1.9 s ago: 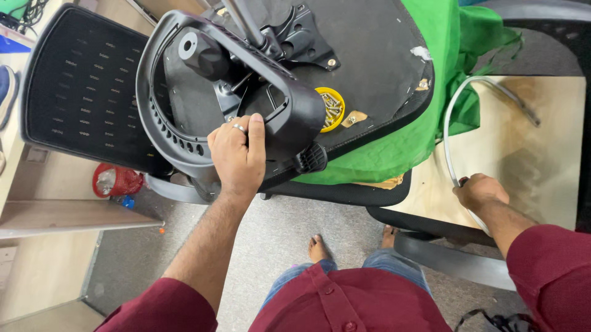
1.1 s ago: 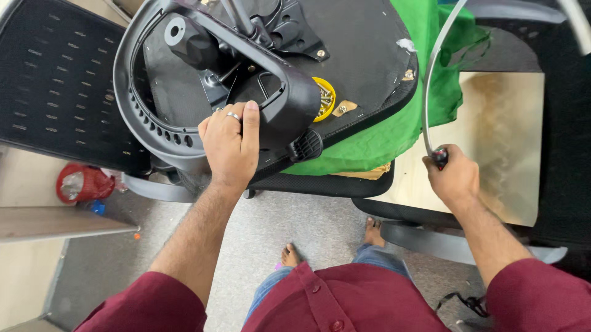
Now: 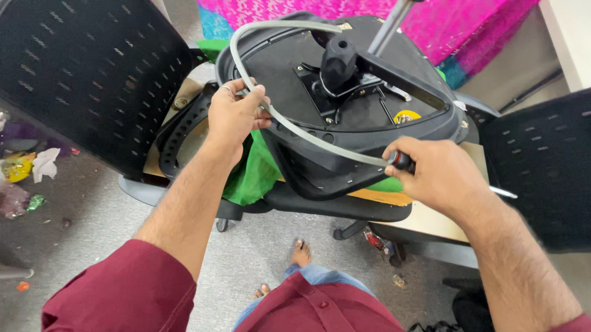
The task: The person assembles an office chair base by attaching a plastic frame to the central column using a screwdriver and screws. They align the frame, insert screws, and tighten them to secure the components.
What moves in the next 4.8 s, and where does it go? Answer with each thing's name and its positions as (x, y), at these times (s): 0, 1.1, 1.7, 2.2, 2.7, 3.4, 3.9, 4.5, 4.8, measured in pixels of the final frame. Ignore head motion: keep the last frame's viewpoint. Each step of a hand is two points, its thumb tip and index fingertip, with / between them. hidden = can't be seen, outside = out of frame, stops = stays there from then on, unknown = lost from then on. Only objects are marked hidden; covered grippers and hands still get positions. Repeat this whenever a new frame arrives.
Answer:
black plastic armrest frame: (337, 148) (318, 163) (284, 149) (300, 162) (305, 157) (312, 165) (299, 160) (308, 166) (307, 166)
curved grey trim strip: (309, 138) (305, 134) (277, 124) (293, 138) (302, 135) (312, 143) (298, 142) (309, 151) (305, 149)
red and black screwdriver: (429, 171) (358, 119) (309, 133) (324, 136) (347, 140) (356, 150) (330, 148) (333, 95) (326, 89)
left hand: (260, 86)/(256, 82) (270, 104)/(259, 96) (247, 72)/(234, 46) (252, 75)/(251, 78) (252, 59)/(253, 68) (267, 63)/(266, 87) (262, 59)/(258, 81) (258, 62)/(262, 78) (253, 69)/(260, 77)
right hand: (390, 173)/(392, 158) (322, 128)/(335, 110) (288, 140)/(288, 128) (294, 146)/(296, 132) (311, 151)/(313, 136) (325, 159)/(322, 144) (302, 156)/(305, 140) (308, 52)/(315, 59) (300, 42)/(309, 55)

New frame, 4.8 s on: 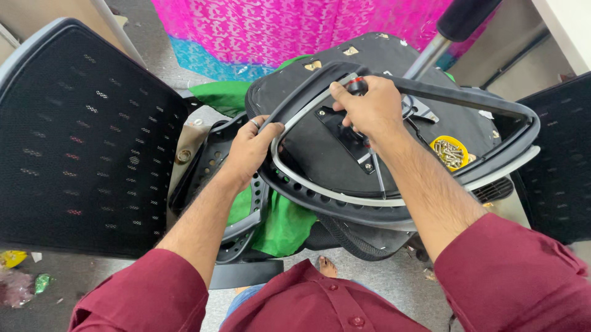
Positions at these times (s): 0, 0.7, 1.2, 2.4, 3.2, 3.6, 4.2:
red and black screwdriver: (369, 134) (363, 136) (353, 131) (345, 134) (344, 151) (364, 149) (356, 149)
right hand: (333, 88)/(341, 97) (333, 80)/(337, 93) (336, 73)/(341, 85) (334, 81)/(338, 89) (324, 171)/(315, 147) (337, 173)/(331, 143) (336, 74)/(317, 92)

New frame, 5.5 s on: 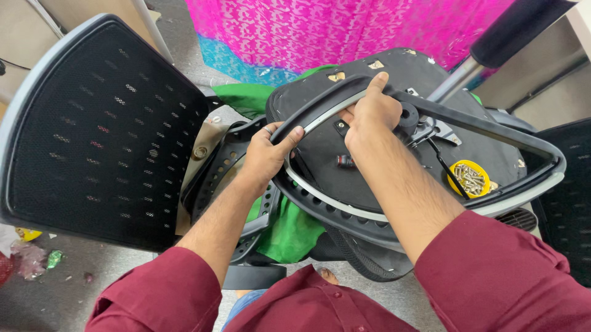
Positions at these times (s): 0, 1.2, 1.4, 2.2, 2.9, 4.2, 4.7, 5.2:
black plastic armrest frame: (365, 226) (361, 224) (361, 227) (348, 224) (347, 224) (349, 227) (346, 227) (342, 229)
curved grey trim strip: (365, 214) (360, 213) (360, 212) (343, 208) (357, 208) (358, 206) (361, 207) (363, 211)
left hand: (301, 130)/(297, 133) (294, 132)/(293, 136) (286, 141)/(289, 152) (284, 146)/(291, 154) (280, 143)/(285, 153) (283, 158)/(284, 162) stops
right hand: (385, 73)/(355, 87) (346, 88)/(340, 94) (348, 87)/(338, 95) (293, 126)/(301, 128) (282, 173)/(292, 173) (291, 179)/(300, 184) stops

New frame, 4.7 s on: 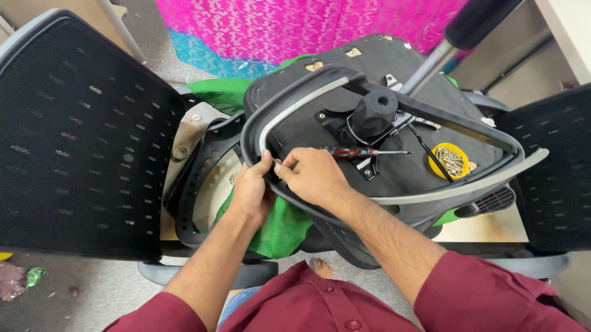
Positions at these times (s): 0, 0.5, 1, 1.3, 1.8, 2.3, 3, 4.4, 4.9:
black plastic armrest frame: (337, 218) (334, 219) (336, 219) (352, 217) (349, 221) (353, 224) (355, 225) (358, 224) (350, 224)
curved grey trim strip: (351, 196) (353, 200) (360, 200) (357, 197) (360, 199) (364, 198) (367, 200) (370, 198) (361, 199)
left hand: (266, 151)/(272, 154) (269, 151)/(275, 156) (270, 149)/(272, 154) (269, 149)/(272, 152) (270, 149)/(272, 153) (290, 161)/(259, 135) (315, 186)/(315, 186) (326, 197)/(324, 188) (322, 197)/(322, 189)
right hand: (279, 172)/(289, 174) (278, 171)/(287, 173) (293, 181)/(299, 181) (304, 186)/(307, 186) (309, 192)/(314, 191) (324, 194)/(328, 192) (330, 195)/(336, 195) (336, 200)/(341, 196) (331, 198)/(340, 199)

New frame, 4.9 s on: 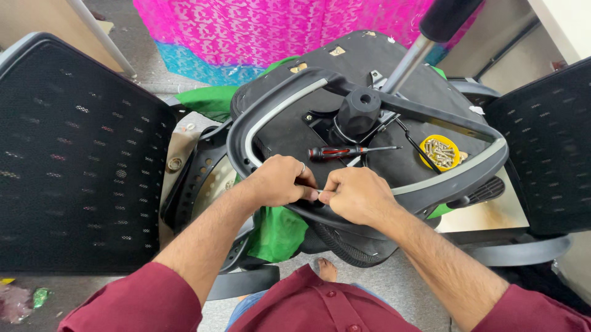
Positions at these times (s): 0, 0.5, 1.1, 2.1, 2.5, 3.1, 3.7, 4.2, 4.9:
black plastic armrest frame: (342, 221) (341, 219) (335, 222) (339, 217) (329, 214) (341, 210) (349, 209) (360, 203) (368, 204)
curved grey trim strip: (351, 196) (350, 196) (349, 196) (345, 194) (344, 194) (336, 193) (348, 192) (369, 187) (369, 188)
left hand: (312, 197)/(312, 189) (291, 189)/(291, 185) (288, 190)/(290, 184) (262, 165)/(248, 157) (271, 164)/(251, 158) (270, 164)/(249, 157) (278, 165)/(255, 144) (374, 193)/(363, 192) (402, 183)/(393, 184)
right hand: (321, 197)/(330, 197) (318, 199)/(328, 199) (301, 193)/(312, 192) (288, 185)/(294, 182) (280, 181)/(292, 183) (342, 197)/(345, 195) (373, 192)/(373, 187) (390, 190)/(397, 187) (429, 155)/(450, 160)

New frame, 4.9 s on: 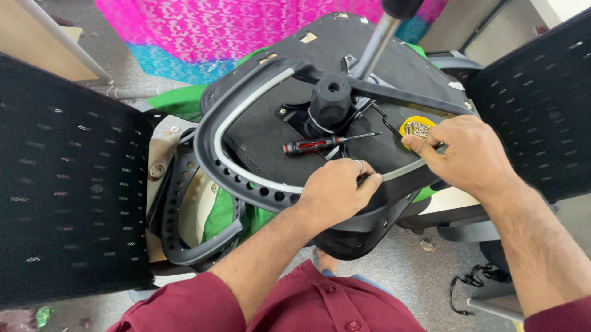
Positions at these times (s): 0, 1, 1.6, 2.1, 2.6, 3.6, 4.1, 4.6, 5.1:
black plastic armrest frame: (346, 203) (342, 205) (347, 207) (344, 203) (331, 205) (282, 218) (126, 229) (194, 244) (309, 217)
curved grey trim strip: (346, 186) (336, 189) (342, 189) (345, 186) (336, 188) (279, 198) hidden hidden hidden
left hand: (378, 179)/(371, 179) (423, 163)/(402, 175) (424, 157)/(395, 174) (348, 163)/(323, 183) (351, 173)/(331, 183) (265, 234)/(267, 192) (151, 213)/(156, 192) (91, 265)/(113, 210) (258, 179)/(257, 166)
right hand: (405, 146)/(428, 149) (392, 135)/(401, 138) (415, 129)/(433, 139) (399, 132)/(425, 144) (363, 147)/(393, 162) (344, 124)/(369, 139) (220, 211)/(229, 217) (290, 204)/(293, 178) (404, 205)/(420, 175)

